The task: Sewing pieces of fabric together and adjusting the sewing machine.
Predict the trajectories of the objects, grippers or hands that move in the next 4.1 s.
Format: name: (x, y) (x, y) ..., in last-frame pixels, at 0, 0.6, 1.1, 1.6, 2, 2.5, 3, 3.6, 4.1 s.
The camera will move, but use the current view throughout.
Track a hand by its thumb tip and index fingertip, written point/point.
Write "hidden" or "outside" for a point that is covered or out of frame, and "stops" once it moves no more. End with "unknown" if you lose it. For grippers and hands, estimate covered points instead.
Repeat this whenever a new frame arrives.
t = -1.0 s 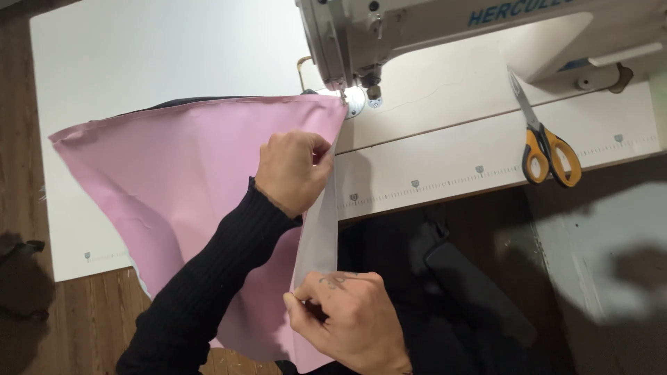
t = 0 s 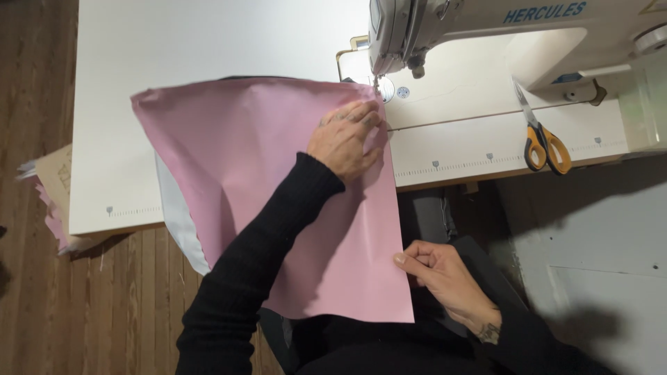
pink fabric panel with pale grey backing layer: (281, 187) (281, 186) (282, 185) (281, 181) (279, 164) (279, 158) (273, 153) (283, 141) (281, 140)
left hand: (377, 149)/(375, 118) (378, 150)/(374, 112) (377, 148)/(373, 110) (375, 145)/(372, 108) (372, 131)/(368, 93) (376, 141)/(380, 117) (377, 184)/(389, 163) (383, 196)/(392, 175) (380, 194)/(392, 171)
right hand: (399, 259)/(400, 271) (398, 255)/(401, 268) (401, 255)/(400, 266) (403, 250)/(402, 259) (400, 233)/(397, 240) (398, 227)/(390, 232) (397, 230)/(397, 239) (396, 227)/(393, 229) (398, 227)/(394, 230)

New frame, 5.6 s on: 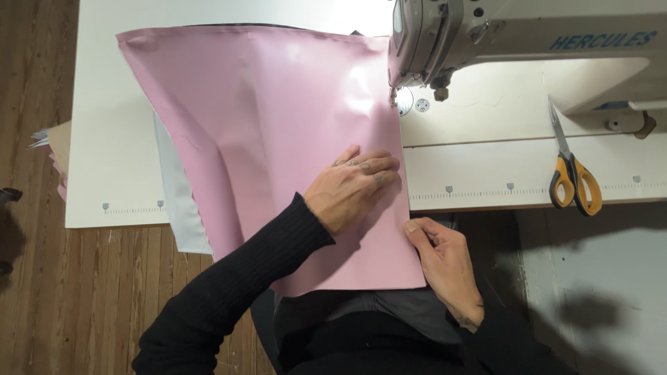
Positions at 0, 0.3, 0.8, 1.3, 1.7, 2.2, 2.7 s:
pink fabric panel with pale grey backing layer: (283, 151) (276, 129) (274, 128) (268, 119) (270, 115) (278, 120) (291, 126)
left hand: (383, 190)/(392, 176) (380, 166)/(389, 155) (391, 261)/(392, 184) (351, 194)/(360, 181) (351, 192)/(370, 166) (406, 204)/(424, 167) (378, 227)/(405, 192)
right hand: (406, 229)/(398, 230) (401, 207)/(395, 211) (403, 186)/(397, 195) (415, 204)/(420, 187) (404, 192)/(398, 180) (400, 210)/(404, 196) (417, 225)/(416, 207)

